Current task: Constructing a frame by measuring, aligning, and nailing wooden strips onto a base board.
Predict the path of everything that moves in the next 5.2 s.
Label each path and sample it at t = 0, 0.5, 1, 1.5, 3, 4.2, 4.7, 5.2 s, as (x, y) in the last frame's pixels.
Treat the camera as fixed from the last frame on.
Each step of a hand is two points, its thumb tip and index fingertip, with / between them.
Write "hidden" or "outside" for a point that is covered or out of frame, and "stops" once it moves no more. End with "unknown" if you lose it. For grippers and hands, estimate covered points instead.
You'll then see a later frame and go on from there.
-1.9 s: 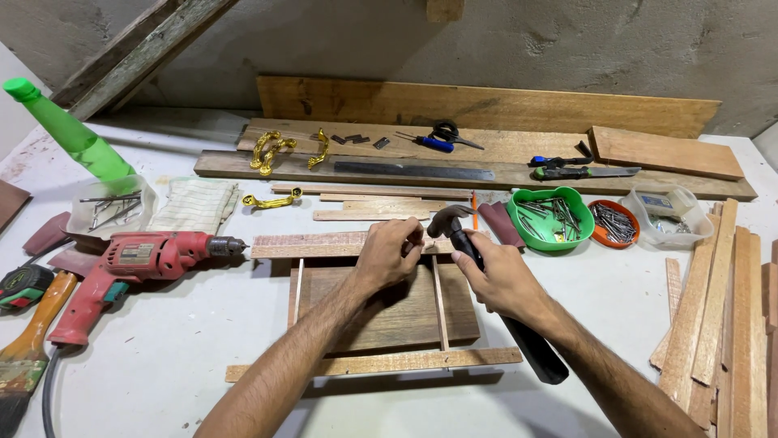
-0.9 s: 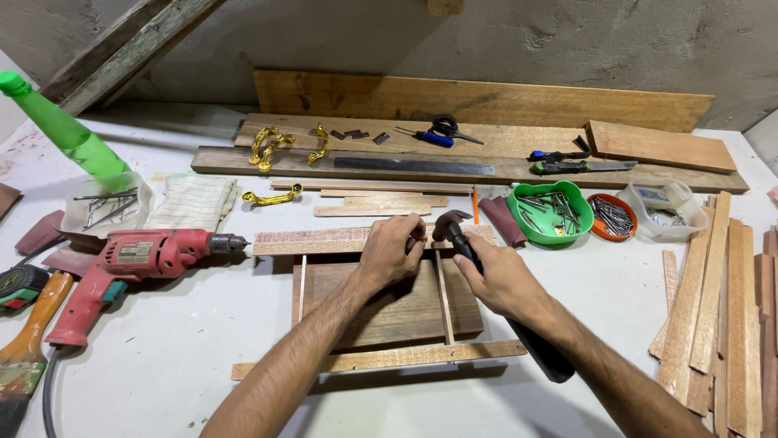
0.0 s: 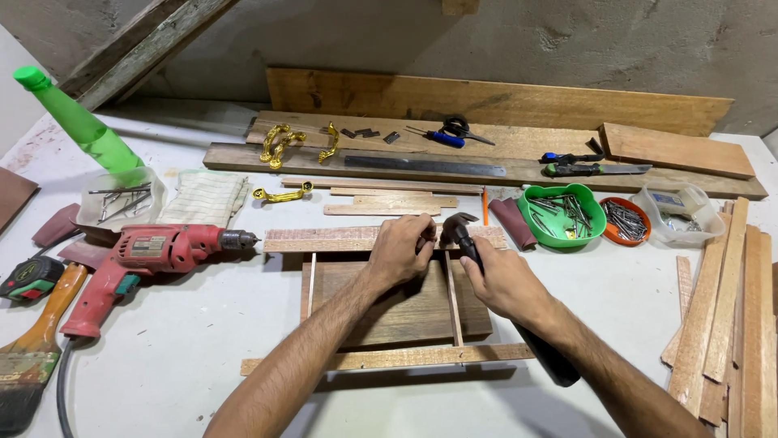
claw hammer with black handle: (507, 297) (504, 296) (507, 289) (530, 295) (587, 340) (587, 340) (608, 341) (455, 299)
wooden slat frame: (384, 299) (385, 301) (386, 298) (388, 290) (367, 286) stops
small metal nail: hidden hidden hidden hidden hidden (613, 251) (529, 251) (324, 221)
left hand: (430, 243)/(428, 235) (432, 245)/(427, 237) (431, 247)/(429, 237) (438, 246)/(438, 236) (629, 218)/(625, 210) (616, 252)/(615, 245) (529, 255)/(527, 249) (322, 225)/(323, 219)
right hand: (464, 259)/(471, 247) (464, 259)/(469, 247) (470, 248)/(475, 243) (495, 260)/(503, 246) (643, 230)/(642, 228) (621, 255)/(623, 244) (577, 309)/(593, 306) (400, 278)/(417, 275)

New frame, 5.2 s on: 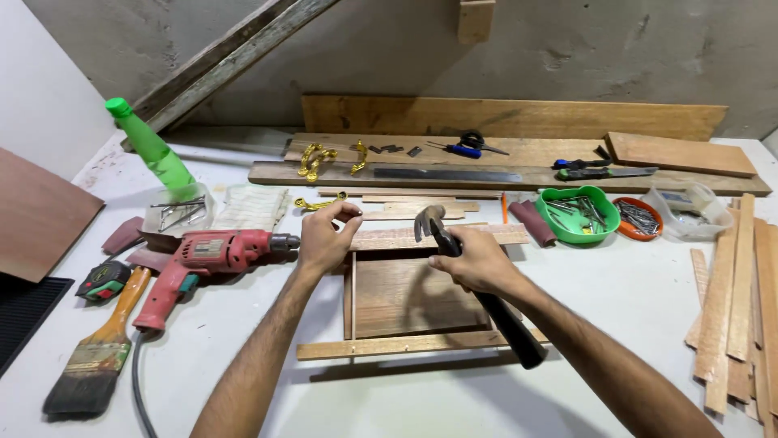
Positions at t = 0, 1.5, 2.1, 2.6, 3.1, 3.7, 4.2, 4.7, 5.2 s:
claw hammer with black handle: (478, 286) (412, 257) (415, 259) (414, 259) (417, 267) (416, 271) (425, 270) (419, 281) (419, 279)
small metal nail: (360, 215) (352, 233) (355, 232) (355, 233) (350, 235) (350, 235) (349, 238) hidden hidden
left hand: (358, 218)/(359, 213) (351, 240)/(349, 237) (353, 241)/(352, 236) (353, 242)/(353, 237) (352, 242)/(352, 238) (352, 242)/(351, 237) (335, 246)/(342, 231) (334, 254)/(338, 243) (330, 255)/(336, 243)
right hand: (430, 262)/(445, 260) (366, 237)/(377, 232) (367, 236)/(377, 230) (368, 237)/(377, 231) (363, 239)/(373, 232) (364, 240)/(373, 234) (372, 238)/(382, 232) (368, 253)/(376, 244) (367, 251)/(373, 238)

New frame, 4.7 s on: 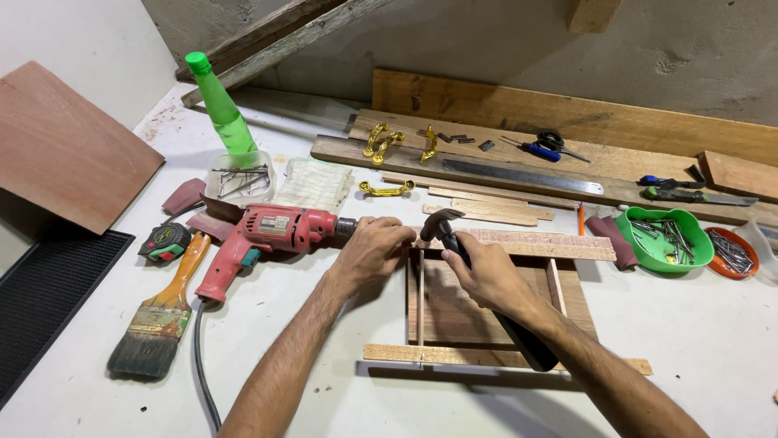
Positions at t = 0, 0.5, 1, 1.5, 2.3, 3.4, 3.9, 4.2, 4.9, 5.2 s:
claw hammer with black handle: (489, 290) (490, 289) (494, 284) (491, 286) (489, 290) (578, 301) (580, 303) (581, 283) (595, 293) (600, 304)
wooden slat frame: (492, 301) (493, 298) (494, 297) (495, 294) (494, 294) (488, 292) (493, 283) (497, 272) (496, 271) (491, 280)
left hand: (406, 250)/(412, 239) (401, 251)/(411, 239) (397, 246)/(409, 239) (399, 250)/(410, 239) (398, 251)/(406, 240) (430, 268)/(411, 268) (434, 248)/(425, 242) (433, 244)/(423, 243) (487, 233)/(489, 195) (481, 235)/(477, 216)
right hand: (448, 257)/(453, 246) (449, 255)/(452, 240) (456, 246)/(464, 230) (450, 254)/(455, 237) (446, 257)/(453, 243) (551, 292)/(571, 282) (561, 294)/(575, 281) (557, 273)/(569, 260) (560, 275)/(579, 279) (556, 280)/(575, 280)

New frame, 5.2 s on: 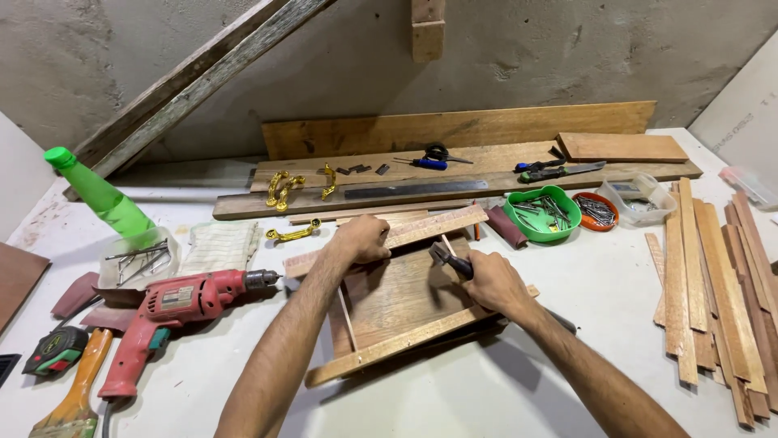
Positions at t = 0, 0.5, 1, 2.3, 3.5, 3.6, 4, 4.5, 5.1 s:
claw hammer with black handle: (496, 287) (515, 244) (478, 246) (490, 266) (553, 279) (565, 291) (566, 298) (554, 299) (554, 299)
wooden slat frame: (404, 292) (409, 266) (398, 305) (434, 319) (411, 309) stops
left hand: (386, 254)/(380, 237) (377, 231)/(363, 199) (352, 315)/(326, 307) (368, 275)/(366, 270) (442, 292)/(428, 284) (451, 291)/(436, 283) (452, 276)/(440, 270) (406, 217)/(401, 216) (365, 207)/(371, 197)
right hand: (456, 277)/(472, 272) (481, 232)/(481, 228) (450, 249)/(442, 243) (459, 266)/(468, 252) (506, 269)/(515, 257) (521, 286)/(531, 276) (524, 287)/(536, 277) (476, 217)/(481, 212) (430, 202)/(418, 195)

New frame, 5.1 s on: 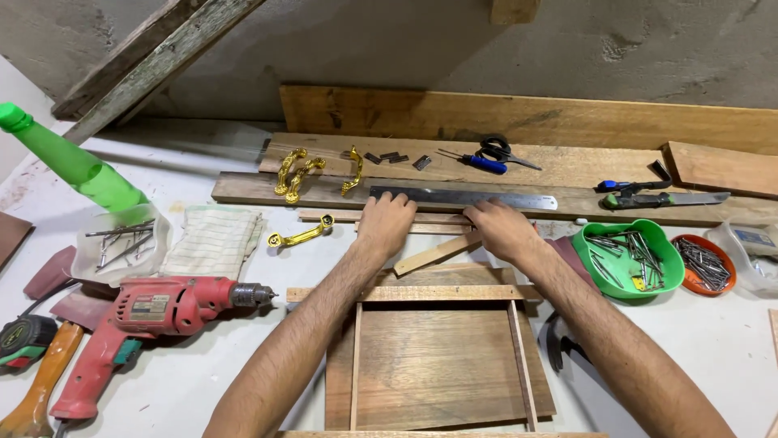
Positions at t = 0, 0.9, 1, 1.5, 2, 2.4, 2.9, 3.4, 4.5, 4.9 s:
long thin wooden strip: (432, 219) (404, 290) (408, 308) (410, 317) (408, 313) (421, 304) (418, 299) (418, 298) (422, 305) (424, 304)
left hand: (398, 223)/(408, 209) (431, 294)/(429, 286) (440, 317)/(436, 305) (432, 321)/(434, 313) (425, 316)/(430, 307) (474, 307)/(471, 292) (475, 305)/(472, 293) (464, 307)/(480, 284) (464, 309)/(467, 289) (462, 316)/(471, 294)
right hand: (484, 227)/(469, 214) (521, 307)/(513, 292) (521, 332)/(516, 315) (520, 343)/(517, 331) (530, 325)/(535, 307) (577, 306)/(571, 294) (571, 305)/(565, 290) (570, 308)/(564, 293) (574, 315)/(570, 300) (572, 321)/(574, 300)

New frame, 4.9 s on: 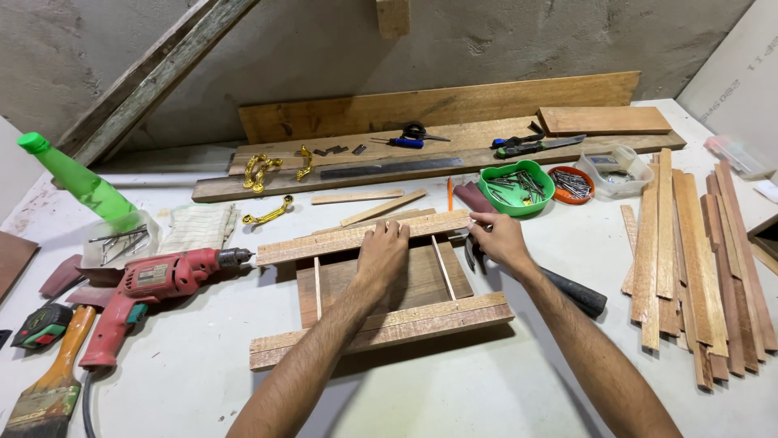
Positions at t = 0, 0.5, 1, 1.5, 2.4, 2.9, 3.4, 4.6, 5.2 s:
long thin wooden strip: (366, 240) (365, 241) (365, 240) (364, 241) (381, 232) (373, 241) (370, 239) (366, 299) (370, 310)
left hand: (396, 245)/(400, 227) (396, 240)/(400, 229) (398, 242)/(400, 228) (434, 249)/(437, 225) (486, 260)/(478, 248) (337, 275)/(318, 235) (331, 266)/(305, 239) (366, 307)/(367, 294) (385, 359)/(382, 311)
right hand: (469, 226)/(471, 215) (469, 226)/(471, 217) (470, 226)/(471, 218) (495, 237)/(494, 222) (525, 265)/(529, 243) (427, 250)/(434, 220) (426, 237)/(427, 223) (449, 281)/(451, 277) (463, 344)/(448, 288)

